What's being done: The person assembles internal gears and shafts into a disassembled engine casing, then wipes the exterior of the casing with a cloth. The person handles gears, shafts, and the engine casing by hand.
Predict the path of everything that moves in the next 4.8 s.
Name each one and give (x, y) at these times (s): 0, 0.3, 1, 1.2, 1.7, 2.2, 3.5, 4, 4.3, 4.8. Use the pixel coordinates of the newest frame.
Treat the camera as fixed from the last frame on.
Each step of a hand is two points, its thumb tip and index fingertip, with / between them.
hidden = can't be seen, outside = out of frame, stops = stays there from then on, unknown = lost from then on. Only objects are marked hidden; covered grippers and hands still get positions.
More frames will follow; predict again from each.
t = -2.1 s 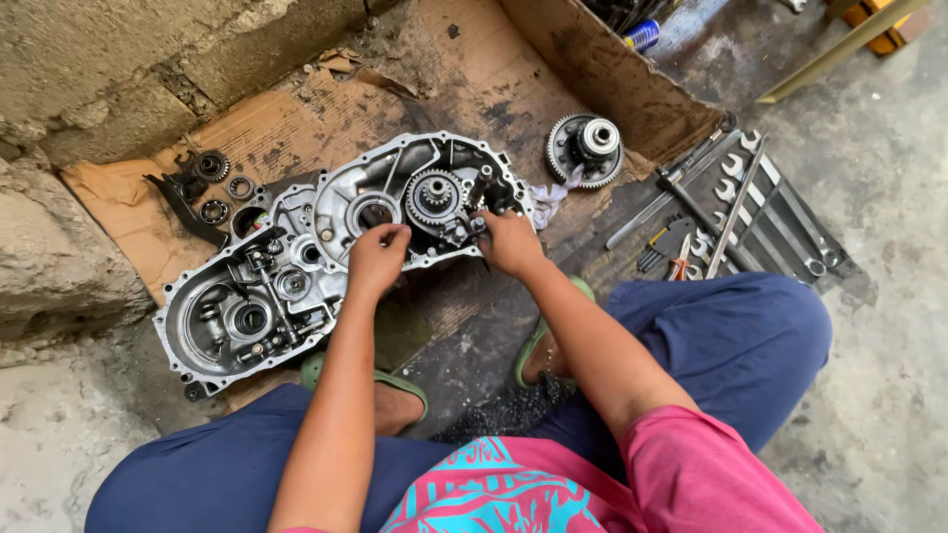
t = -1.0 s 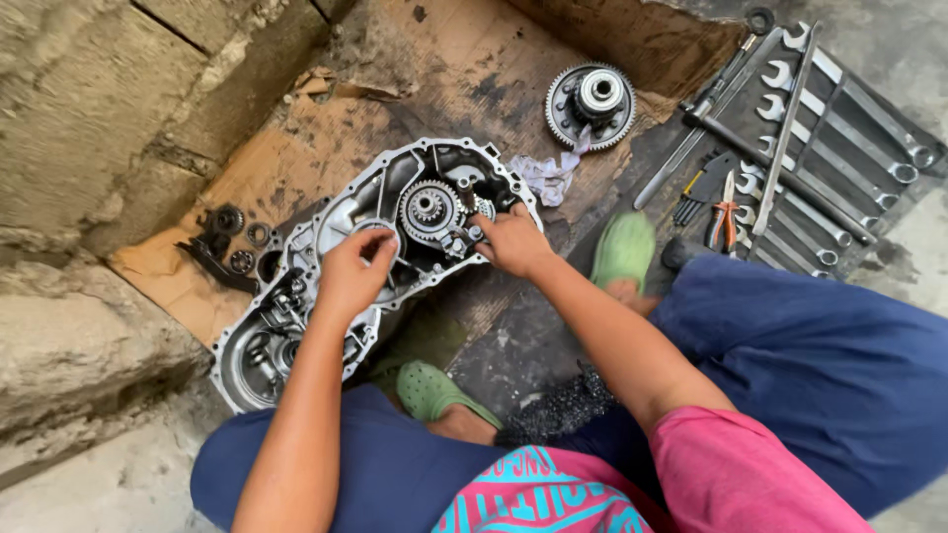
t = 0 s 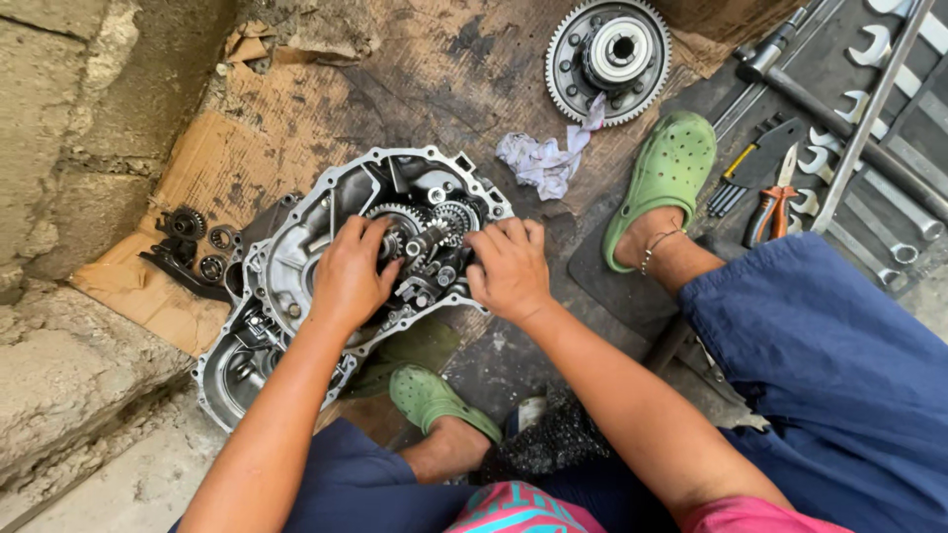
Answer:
long input shaft with small gears: (438, 231) (438, 231) (438, 231) (438, 231) (439, 223) (438, 218) (437, 223) (434, 215) stops
left hand: (398, 263)/(388, 223) (400, 263)/(379, 224) (407, 256)/(372, 232) (409, 258)/(376, 233) (407, 250)/(377, 228) (411, 230)/(389, 221) (402, 226)/(379, 211) (392, 248)/(374, 209) (395, 249)/(377, 206) (390, 248)/(380, 214)
right hand: (476, 264)/(470, 241) (474, 265)/(469, 242) (474, 266)/(468, 242) (452, 256)/(453, 225) (396, 206)/(408, 247) (542, 82)/(482, 119) (371, 219)/(393, 237) (373, 194)/(403, 221) (370, 191)/(405, 222) (370, 212)/(405, 229)

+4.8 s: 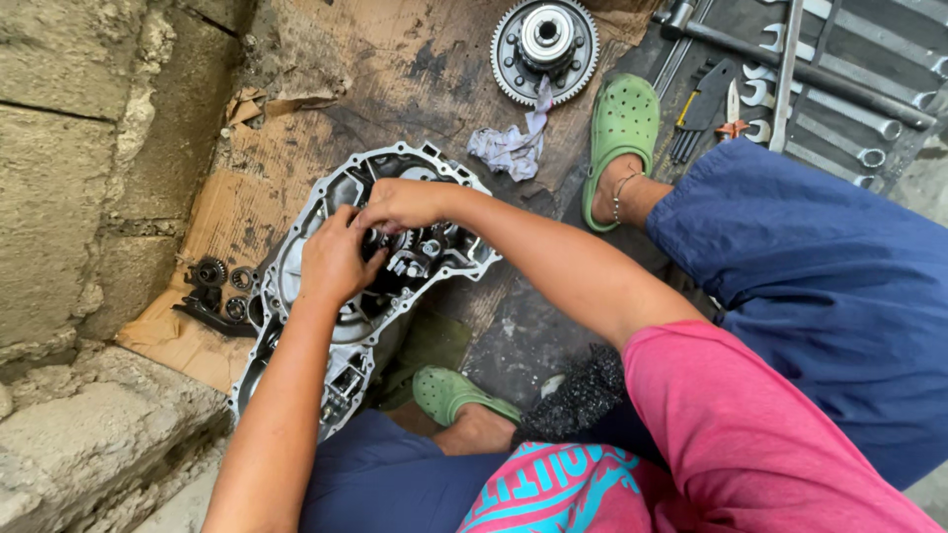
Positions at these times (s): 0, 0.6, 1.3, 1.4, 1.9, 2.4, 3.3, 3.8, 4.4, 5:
countershaft with large gear: (381, 237) (379, 234) (371, 238) (371, 238) (375, 236) (378, 235) (380, 233) (375, 231) (391, 224) (404, 222)
long input shaft with small gears: (419, 212) (413, 216) (411, 209) (415, 209) (413, 207) (413, 208) (410, 206) (407, 210) (395, 224) (395, 224)
left hand: (384, 253)/(369, 224) (388, 251)/(365, 223) (386, 251)/(367, 227) (385, 251)/(366, 217) (388, 246)/(367, 217) (385, 248)/(364, 213) (382, 248)/(370, 217) (373, 247)/(343, 224) (360, 254)/(409, 248) (361, 263)/(423, 243)
right hand: (360, 220)/(394, 233) (370, 167)/(383, 218) (352, 222)/(387, 233) (356, 209)/(375, 228) (359, 215)/(382, 232) (364, 214)/(377, 225) (367, 214)/(373, 225) (369, 213)/(395, 226) (365, 176)/(382, 187) (403, 194)/(414, 196)

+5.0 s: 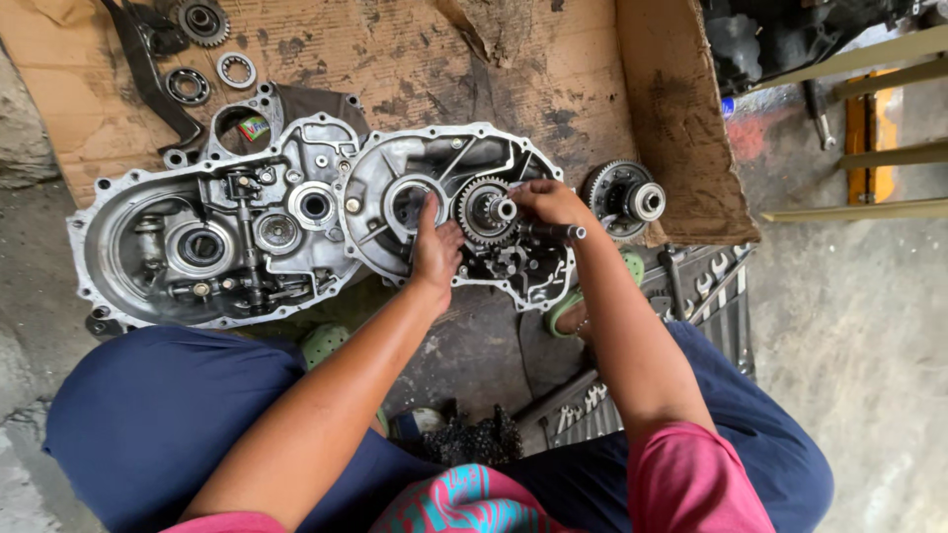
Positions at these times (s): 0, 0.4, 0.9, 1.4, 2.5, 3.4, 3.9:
left hand: (429, 200)/(452, 224) (445, 194)/(468, 200) (444, 190)/(459, 192) (452, 195)/(470, 194) (465, 196)/(484, 219) (503, 211)/(502, 229) (509, 220)/(491, 218)
right hand: (509, 191)/(505, 198) (508, 195)/(503, 196) (504, 192)/(509, 204) (503, 194)/(500, 200) (591, 179)/(581, 220) (598, 221)/(571, 228) (522, 234)/(518, 255)

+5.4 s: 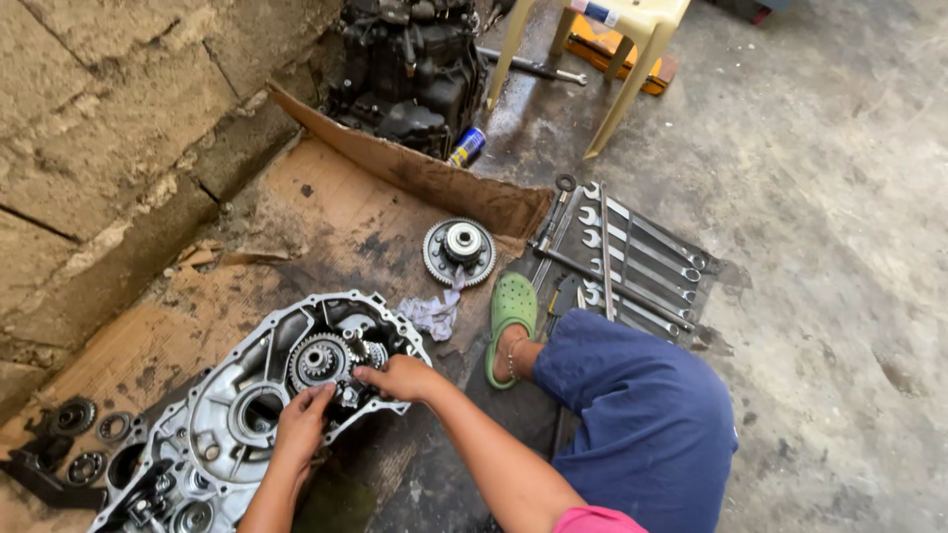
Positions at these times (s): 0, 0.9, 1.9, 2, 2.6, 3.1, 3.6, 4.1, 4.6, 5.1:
left hand: (330, 388)/(338, 394) (331, 382)/(336, 383) (332, 381)/(337, 382) (332, 379)/(337, 378) (327, 384)/(330, 392) (330, 382)/(333, 392) (327, 383)/(333, 393) (329, 382)/(334, 394) (330, 374)/(331, 386) (358, 406)/(325, 374)
right hand: (355, 374)/(387, 396) (353, 370)/(384, 393) (351, 372)/(382, 395) (353, 370)/(382, 394) (352, 377)/(384, 396) (353, 376)/(386, 396) (351, 378)/(383, 398) (352, 374)/(382, 395) (359, 368)/(382, 393) (401, 306)/(404, 313)

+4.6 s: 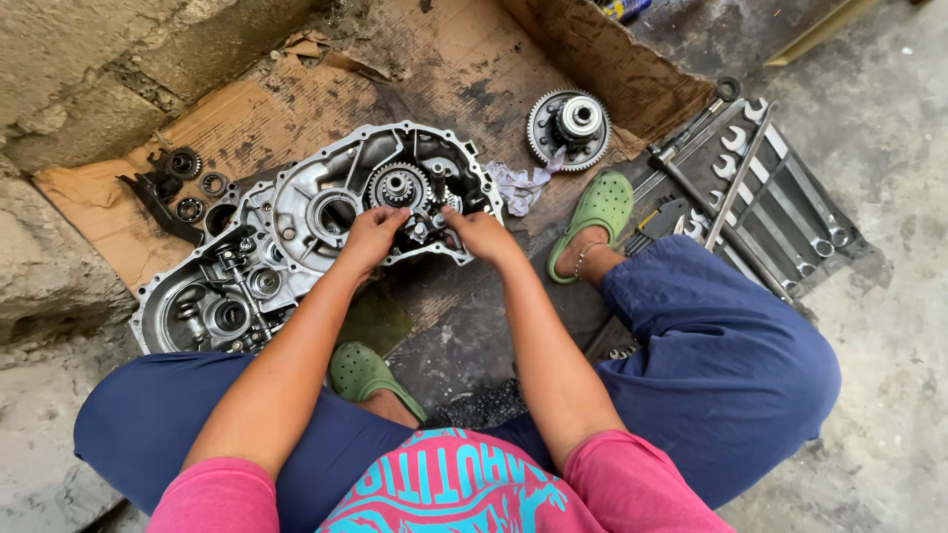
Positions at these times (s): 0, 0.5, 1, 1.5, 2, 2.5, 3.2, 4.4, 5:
left hand: (412, 205)/(410, 217) (432, 243)/(409, 200) (431, 243)/(416, 224) (432, 249)/(414, 230) (402, 217)/(381, 184) (410, 207)/(395, 180) (399, 219)/(391, 178) (389, 222)/(380, 179) (399, 221)/(392, 190)
right hand: (440, 208)/(454, 241) (500, 159)/(499, 169) (487, 176)/(493, 183) (487, 194)/(490, 203) (490, 194)/(493, 202) (501, 169)/(506, 173) (411, 164)/(430, 204) (449, 162)/(428, 183) (406, 172)/(417, 204)

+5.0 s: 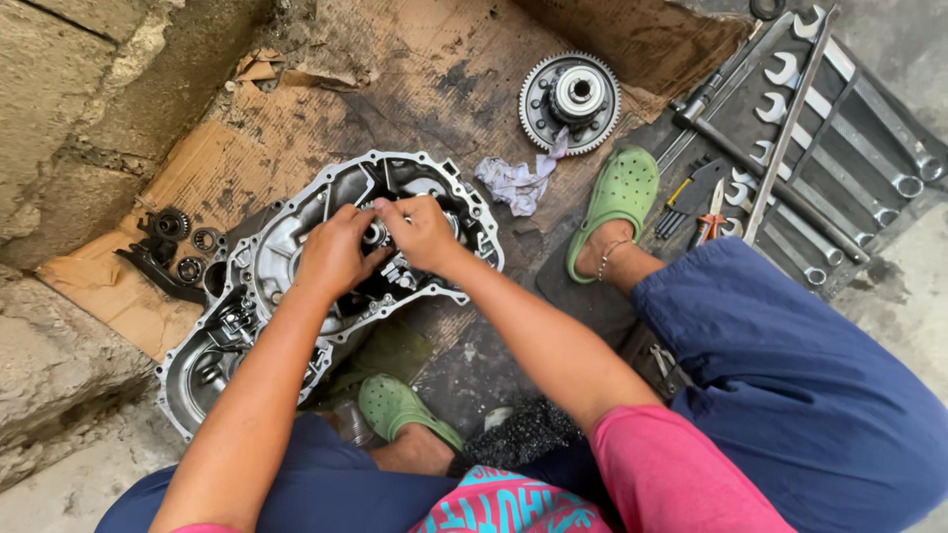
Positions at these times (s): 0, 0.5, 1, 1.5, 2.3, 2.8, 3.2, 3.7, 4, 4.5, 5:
left hand: (386, 253)/(372, 221) (395, 250)/(371, 220) (356, 263)/(337, 245) (353, 276)/(372, 275) (389, 242)/(342, 221) (382, 241)/(335, 223) stops
right hand: (378, 204)/(400, 233) (405, 185)/(401, 228) (377, 231)/(418, 249) (403, 206)/(418, 246) (467, 268)/(427, 256) (445, 274)/(419, 263) (441, 280)/(414, 258) (437, 289)/(421, 265) stops

